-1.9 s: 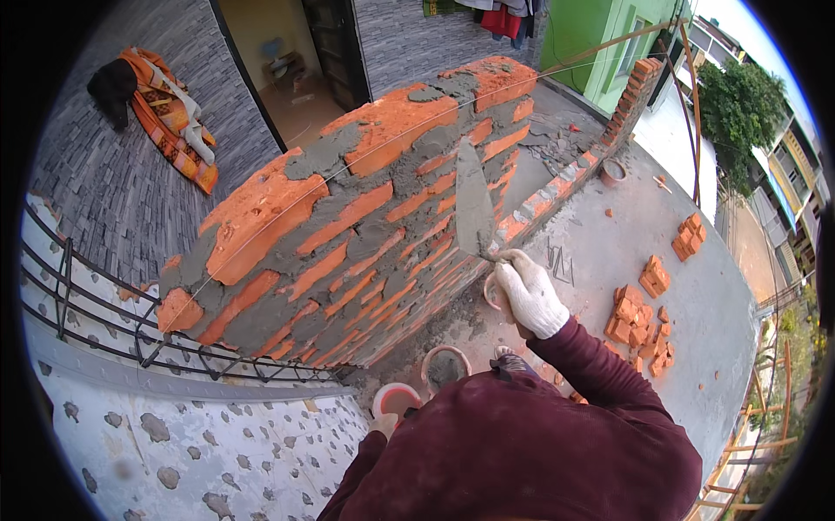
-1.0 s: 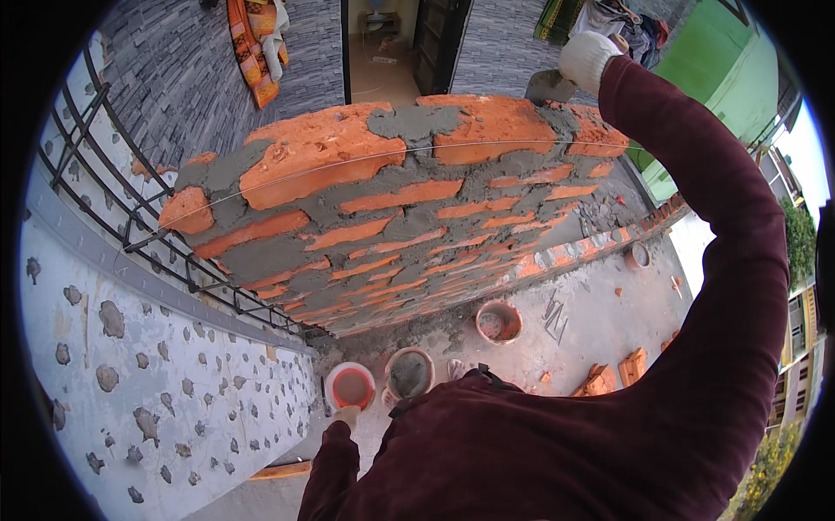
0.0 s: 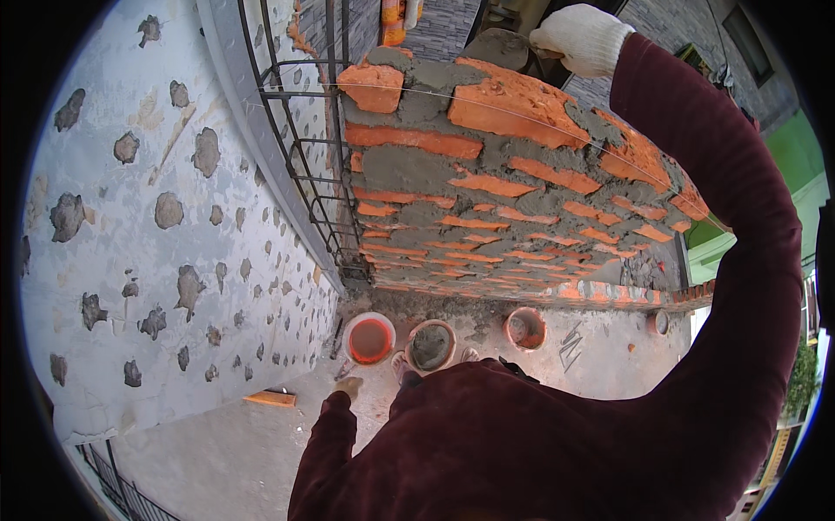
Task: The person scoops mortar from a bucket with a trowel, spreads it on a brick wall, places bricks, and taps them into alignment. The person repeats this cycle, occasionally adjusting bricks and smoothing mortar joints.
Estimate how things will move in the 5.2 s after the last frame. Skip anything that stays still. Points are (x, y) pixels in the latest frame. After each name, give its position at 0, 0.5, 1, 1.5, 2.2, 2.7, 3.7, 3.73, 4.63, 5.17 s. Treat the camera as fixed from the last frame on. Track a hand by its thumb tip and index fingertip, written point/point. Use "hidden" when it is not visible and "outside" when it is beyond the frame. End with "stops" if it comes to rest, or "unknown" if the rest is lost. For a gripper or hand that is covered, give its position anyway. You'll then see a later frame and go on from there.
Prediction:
steel trowel with wooden handle: (506, 49) (596, 127) (591, 333) (523, 367) (492, 504) (528, 485) (614, 448) (607, 448) (682, 423) (684, 410)
orange mortar bucket with wire handle: (431, 345) (431, 345) (431, 345) (431, 345) (438, 342) (430, 367) (606, 337) (611, 337) (659, 348) (675, 343)
left hand: (360, 381)/(361, 381) (352, 374)/(353, 371) (360, 408)/(361, 402) (441, 428)/(435, 421) (411, 338)/(420, 348) (411, 330)/(411, 343) (605, 322)/(599, 327) (611, 322)/(606, 326) (657, 337)/(655, 340) (672, 339)/(668, 341)
right hand: (575, 56)/(565, 50) (634, 134)/(643, 143) (587, 371)/(595, 367) (526, 394)/(532, 392) (486, 518)/outside (508, 498)/(508, 499) (601, 450)/(601, 452) (596, 452)/(595, 454) (675, 427)/(676, 429) (681, 419)/(680, 418)

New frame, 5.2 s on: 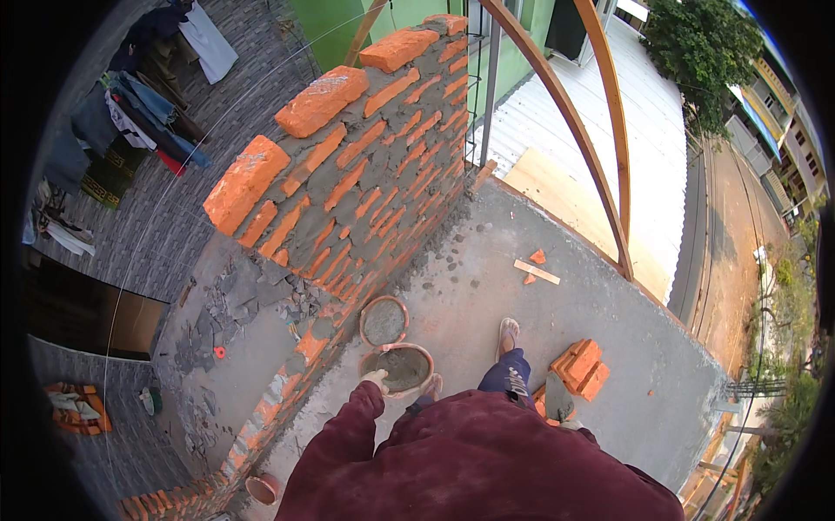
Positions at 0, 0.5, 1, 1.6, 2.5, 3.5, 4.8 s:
steel trowel with wooden handle: (560, 401) (594, 256) (564, 250) (464, 255) (473, 285) (476, 253) (394, 25)
orange mortar bucket with wire handle: (398, 369) (442, 298) (449, 282) (444, 271) (442, 262) stops
left hand: (383, 372)/(387, 374) (429, 308)/(432, 310) (456, 291)/(456, 292) (442, 296)/(439, 296) (517, 352)/(505, 349) (491, 348)/(478, 347) (306, 87)/(300, 90)
right hand: (549, 437)/(551, 429) (602, 286)/(605, 285) (587, 267)/(590, 262) (481, 254)/(483, 253) (481, 287)/(483, 287) (510, 249)/(507, 249) (428, 34)/(438, 40)

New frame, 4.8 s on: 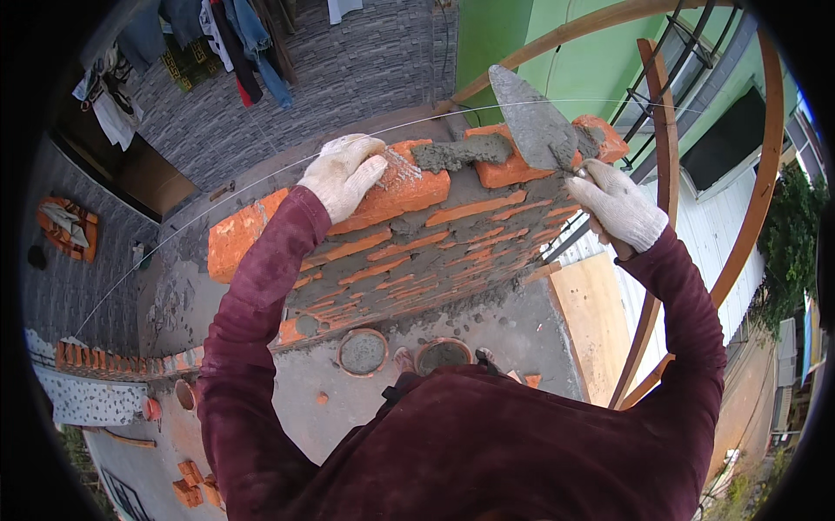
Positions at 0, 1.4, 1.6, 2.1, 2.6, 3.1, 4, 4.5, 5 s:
steel trowel with wooden handle: (545, 134) (477, 189) (499, 217) (480, 199) (518, 191) (504, 101) (526, 270) (470, 352) (464, 372)
left hand: (381, 160)/(382, 147) (454, 108)/(485, 125) (480, 95)/(498, 136) (473, 89)/(490, 127) (467, 76)/(486, 114) (425, 98)/(416, 82) (415, 418)/(406, 410) (448, 465)/(427, 452) (444, 469)/(431, 458)
right hand: (576, 184)/(583, 195) (505, 197)/(516, 229) (537, 214)/(536, 251) (513, 204)/(523, 236) (563, 225)/(567, 212) (560, 115)/(542, 97) (542, 305)/(547, 291) (484, 357)/(487, 352) (473, 380)/(474, 377)

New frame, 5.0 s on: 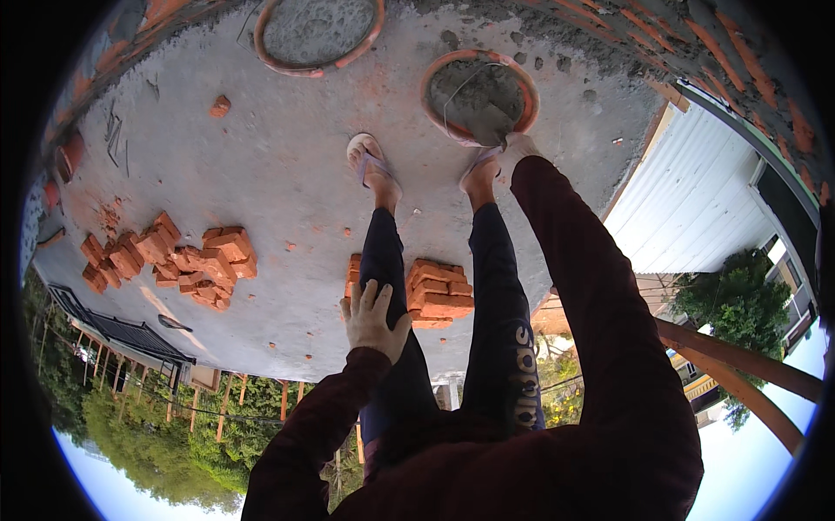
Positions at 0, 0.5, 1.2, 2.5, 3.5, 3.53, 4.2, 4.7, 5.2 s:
steel trowel with wooden handle: (493, 128) (491, 114) hidden hidden (643, 220) (613, 198) (465, 113) (476, 117) (770, 394)
left hand: (405, 319)/(387, 287) (403, 314)/(386, 282) (415, 233)/(383, 182) (287, 123)/(291, 108) (356, 302)/(339, 237) (359, 301)/(343, 239) (370, 299)/(364, 262) (369, 293)/(366, 255) (405, 260)/(381, 210)

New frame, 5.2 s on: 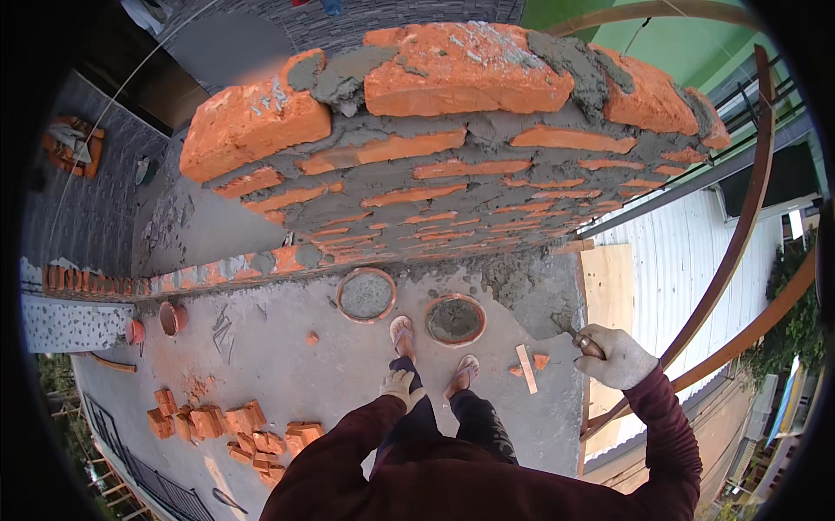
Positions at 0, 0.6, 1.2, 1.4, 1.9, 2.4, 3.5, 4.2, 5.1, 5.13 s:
steel trowel with wooden handle: (545, 307) outside (415, 73) (398, 60) (436, 85) (545, 105) (504, 298) (461, 318) (412, 286) (403, 281)
left hand: (424, 391)/(410, 373) (360, 356)/(347, 348) (369, 309)/(368, 308) (360, 323)/(359, 320) (363, 330)/(362, 328) (360, 333)/(363, 330) (480, 409)/(457, 397) (472, 420)/(461, 413) (470, 352)/(460, 355) (475, 351)/(470, 352)
right hand: (580, 362)/(582, 347) (558, 104)/(564, 63) (502, 70)/(544, 125) (469, 43)/(539, 110) (492, 76)/(534, 150) (561, 216)/(582, 206) (531, 316)/(527, 308) (474, 313)/(470, 307) (446, 292)/(440, 285) (434, 287)/(429, 279)

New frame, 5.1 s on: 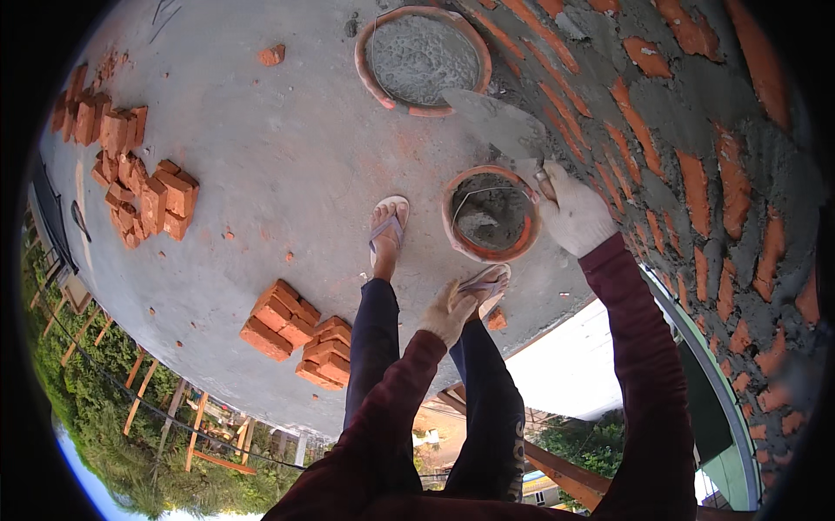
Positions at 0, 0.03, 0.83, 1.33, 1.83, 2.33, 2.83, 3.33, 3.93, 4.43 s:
steel trowel with wooden handle: (509, 133) (500, 108) (423, 70) (442, 77) (635, 463) hidden hidden hidden hidden hidden
left hand: (466, 289)/(443, 268) (475, 297)/(458, 277) (495, 299)/(490, 290) (489, 297)/(484, 292) (416, 316)/(419, 306) (362, 253)/(368, 227) (291, 229)/(304, 197) (300, 202)/(309, 171) (372, 222)/(370, 208) (385, 130)/(377, 119)
right hand: (549, 209)/(550, 188) (535, 173)/(541, 155) (434, 121)/(439, 112) (453, 139)/(459, 127) outside/(584, 503) unknown

